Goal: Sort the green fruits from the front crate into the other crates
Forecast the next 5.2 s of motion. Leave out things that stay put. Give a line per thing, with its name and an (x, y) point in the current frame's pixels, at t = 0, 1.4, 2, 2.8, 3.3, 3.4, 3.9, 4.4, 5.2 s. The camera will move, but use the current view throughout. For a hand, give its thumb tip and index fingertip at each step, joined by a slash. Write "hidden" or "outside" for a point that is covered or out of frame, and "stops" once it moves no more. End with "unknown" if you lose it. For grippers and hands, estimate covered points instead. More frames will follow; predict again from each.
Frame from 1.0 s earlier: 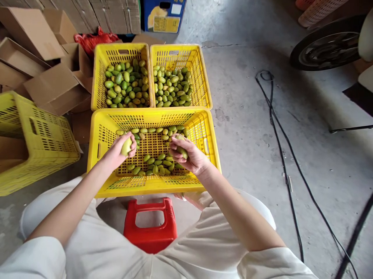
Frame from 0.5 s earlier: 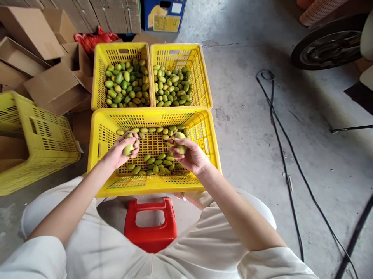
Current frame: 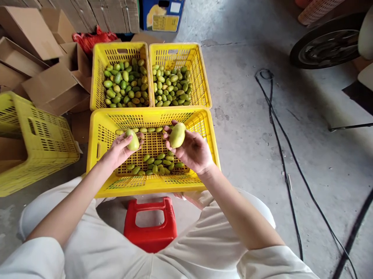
yellow-green mango: (132, 141) (136, 141) (133, 142) (139, 148) (133, 144) (134, 142) (126, 151) (130, 142) (121, 148)
yellow-green mango: (177, 136) (176, 135) (178, 141) (175, 139) (181, 143) (178, 138) (176, 154) (176, 147) (187, 148)
left hand: (134, 137)/(135, 134) (135, 137)/(137, 136) (132, 135)/(137, 134) (139, 143)/(144, 139) (133, 134)/(139, 138) (131, 134)/(138, 134) (135, 137)/(132, 145) (128, 135)/(130, 135) (128, 134)/(129, 136)
right hand: (185, 128)/(178, 125) (181, 128)/(177, 127) (182, 130)/(176, 130) (179, 133)/(175, 130) (179, 130)/(175, 133) (182, 129)/(175, 128) (168, 140)/(171, 144) (179, 143)/(178, 140) (182, 134)/(182, 135)

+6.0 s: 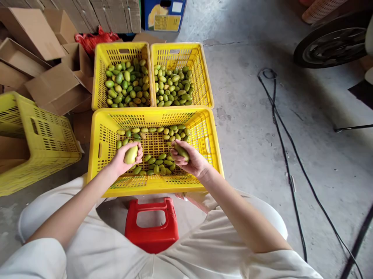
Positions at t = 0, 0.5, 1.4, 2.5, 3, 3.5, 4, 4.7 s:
yellow-green mango: (131, 154) (131, 146) (130, 147) (134, 142) (131, 141) (128, 148) (124, 148) (129, 157)
yellow-green mango: (182, 152) (187, 146) (186, 149) (186, 141) (184, 138) (185, 144) (186, 155) (169, 165)
left hand: (137, 143)/(138, 146) (136, 140)/(137, 138) (138, 142)/(136, 141) (134, 139)/(136, 137) (131, 133)/(136, 133) (131, 133)/(134, 139) (131, 136)/(130, 141) (140, 144)/(135, 153)
right hand: (176, 142)/(175, 144) (182, 138)/(181, 132) (179, 141)/(181, 140) (187, 138)/(188, 133) (190, 132)/(185, 129) (182, 135)/(181, 139) (178, 141)/(181, 142) (163, 157)/(165, 159)

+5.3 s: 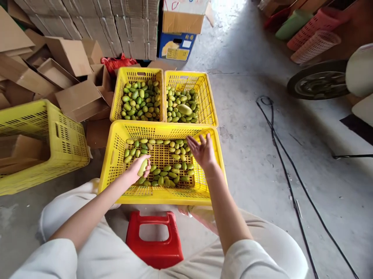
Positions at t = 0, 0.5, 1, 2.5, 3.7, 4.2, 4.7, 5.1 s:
yellow-green mango: (142, 167) (144, 141) hidden hidden hidden hidden hidden hidden
small green mango: hidden hidden hidden (156, 164) (156, 190) (157, 189) (152, 190) (159, 180)
small green mango: hidden hidden hidden (174, 162) (179, 191) (182, 196) (185, 187) (183, 181)
left hand: (150, 155)/(148, 162) (142, 132)/(145, 133) unknown
right hand: (203, 131)/(193, 129) (176, 185)/(175, 183) (173, 185)/(173, 187) (172, 158)/(169, 160) (187, 180)/(177, 177) (180, 181)/(179, 176) (184, 175)/(183, 173) (188, 174)/(183, 170)

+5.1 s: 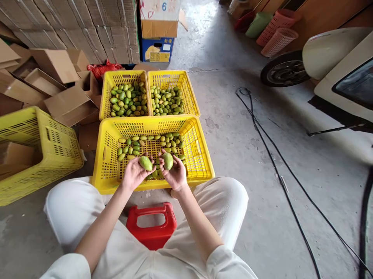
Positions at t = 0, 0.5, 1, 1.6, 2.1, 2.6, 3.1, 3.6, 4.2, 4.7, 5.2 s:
small green mango: (146, 163) (138, 166) (137, 167) (134, 167) (139, 165) (144, 160) (139, 168) (141, 171) (144, 159) (141, 165) (140, 163)
small green mango: (168, 161) (167, 172) (172, 169) (171, 162) (166, 156) (171, 164) (173, 166) (173, 161) (169, 156) (173, 163) (175, 167)
left hand: (141, 156)/(145, 156) (142, 155)/(140, 160) (136, 157)/(139, 152) (139, 157)/(137, 157) (142, 159)/(140, 148) (140, 157)/(141, 152) (143, 158)/(140, 158) (146, 161)/(146, 158) (142, 158)/(141, 152) (147, 161)/(145, 160) (139, 156)/(141, 155)
right hand: (171, 155)/(167, 152) (163, 158)/(161, 159) (167, 159)/(165, 155) (169, 157)/(172, 152) (173, 154)/(168, 149) (171, 153)/(169, 153) (169, 156)/(173, 157) (173, 154)/(173, 152) (174, 154)/(172, 147) (174, 153)/(172, 154) (172, 155)/(174, 158)

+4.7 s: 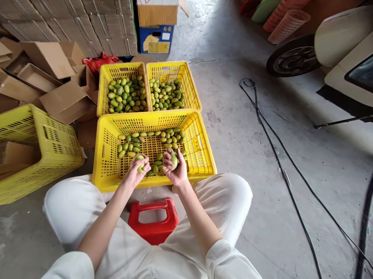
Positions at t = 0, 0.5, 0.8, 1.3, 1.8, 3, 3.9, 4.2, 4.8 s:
small green mango: (140, 163) (140, 161) (139, 165) (147, 161) (141, 165) (142, 160) (141, 162) (143, 165) (139, 164)
small green mango: (174, 160) (176, 164) (175, 161) (172, 164) (171, 157) (170, 153) (174, 158) stops
left hand: (146, 159)/(144, 158) (138, 153)/(140, 152) (140, 154)/(139, 155) (144, 157)/(146, 148) (145, 156)/(144, 156) (138, 154)/(141, 153) (144, 156)/(142, 154) (146, 158)/(145, 156) (144, 158)/(141, 155)

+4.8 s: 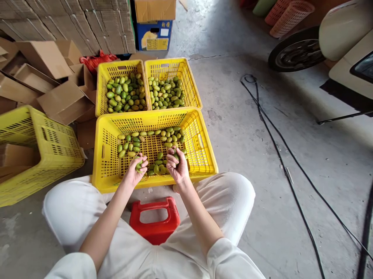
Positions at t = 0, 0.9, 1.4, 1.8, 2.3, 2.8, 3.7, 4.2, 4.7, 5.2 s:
small green mango: (139, 165) (139, 160) (146, 164) (147, 162) (145, 164) (151, 163) (142, 159) (135, 167) (142, 159) (138, 166)
small green mango: (175, 159) (173, 154) (175, 163) (170, 154) (159, 160) (161, 165) (167, 162) (162, 165) (166, 156) (170, 166)
left hand: (144, 158)/(141, 156) (138, 154)/(141, 154) (144, 158)/(147, 157) (145, 158)/(148, 155) (150, 159)/(148, 156) (157, 165)/(155, 157) (139, 154)/(141, 152) (135, 151)/(136, 161) (141, 158)/(141, 154) (137, 151)/(143, 158)
right hand: (176, 148)/(177, 149) (179, 147)/(177, 146) (175, 148)/(178, 151) (171, 151)/(174, 146) (163, 153)/(161, 149) (159, 154)/(162, 152) (165, 154)/(168, 152) (161, 156)/(161, 154) (170, 155)/(167, 146) (170, 154)/(168, 155)

